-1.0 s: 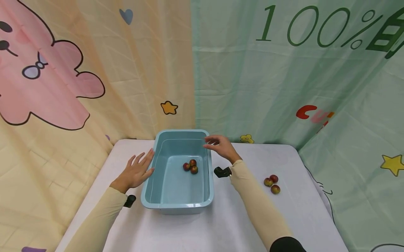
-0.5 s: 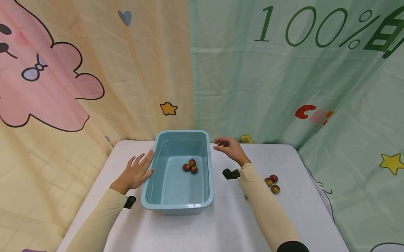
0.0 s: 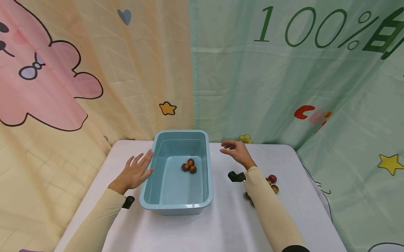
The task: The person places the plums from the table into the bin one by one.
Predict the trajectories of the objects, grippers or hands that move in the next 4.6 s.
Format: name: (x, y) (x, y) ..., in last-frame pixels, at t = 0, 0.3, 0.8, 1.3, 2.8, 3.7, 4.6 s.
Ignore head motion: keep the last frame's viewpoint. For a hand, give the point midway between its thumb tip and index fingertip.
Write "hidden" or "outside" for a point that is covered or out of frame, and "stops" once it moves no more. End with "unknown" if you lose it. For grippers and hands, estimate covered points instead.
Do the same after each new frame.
right hand: (220, 147) (224, 151) (230, 159) (237, 169) (247, 194) (247, 195) (244, 191)

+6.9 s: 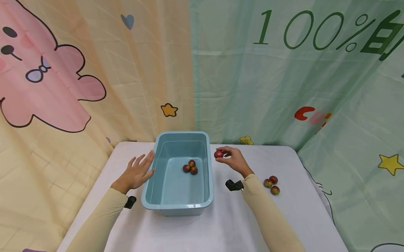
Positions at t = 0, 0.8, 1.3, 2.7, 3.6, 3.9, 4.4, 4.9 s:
red plum: (218, 155) (202, 151) (194, 151) hidden hidden hidden hidden hidden
right hand: (215, 155) (197, 151) (190, 152) (208, 152) (224, 161) (227, 163) (235, 169) (242, 176)

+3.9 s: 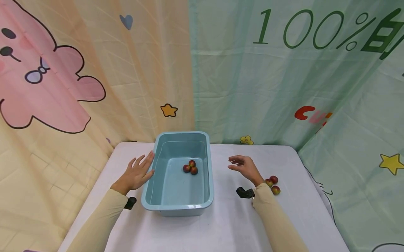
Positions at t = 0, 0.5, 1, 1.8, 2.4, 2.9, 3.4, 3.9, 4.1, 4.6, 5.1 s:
dark red plum: hidden hidden (258, 203) (258, 203) (258, 203) (260, 203) (262, 204) (262, 203) (261, 202) (254, 195) (246, 184)
right hand: (227, 163) (235, 169) (242, 176) (251, 192) (252, 198) (255, 203) (257, 205) (257, 204) (257, 202) (250, 195) (241, 184)

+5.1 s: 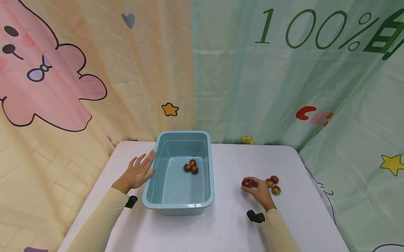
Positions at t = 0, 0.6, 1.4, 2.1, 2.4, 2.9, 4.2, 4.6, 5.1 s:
dark red plum: (246, 183) (237, 172) (230, 162) (222, 153) (215, 148) (202, 145) (165, 199) stops
right hand: (242, 184) (233, 172) (226, 163) (218, 154) (212, 149) (199, 146) (190, 150) (197, 149) (208, 149)

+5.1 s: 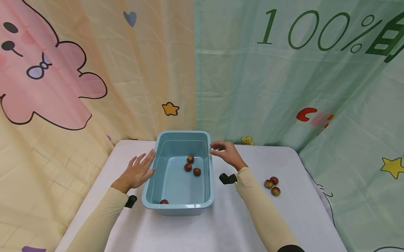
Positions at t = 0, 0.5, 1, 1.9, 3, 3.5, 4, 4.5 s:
right hand: (208, 149) (218, 152) (228, 155) (249, 166) (262, 175) (268, 180) (272, 186) (273, 192)

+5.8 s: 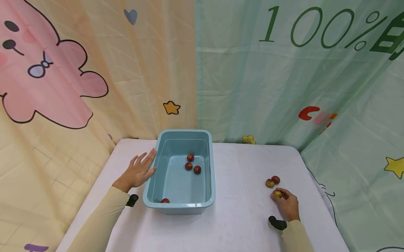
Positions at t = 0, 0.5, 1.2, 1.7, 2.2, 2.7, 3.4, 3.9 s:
yellow-red plum: (277, 194) (267, 192) (250, 182) (242, 174) (238, 169) (233, 167) (227, 158) (223, 151)
right hand: (274, 194) (264, 191) (247, 181) (238, 173) (234, 169) (229, 166) (223, 157) (218, 151)

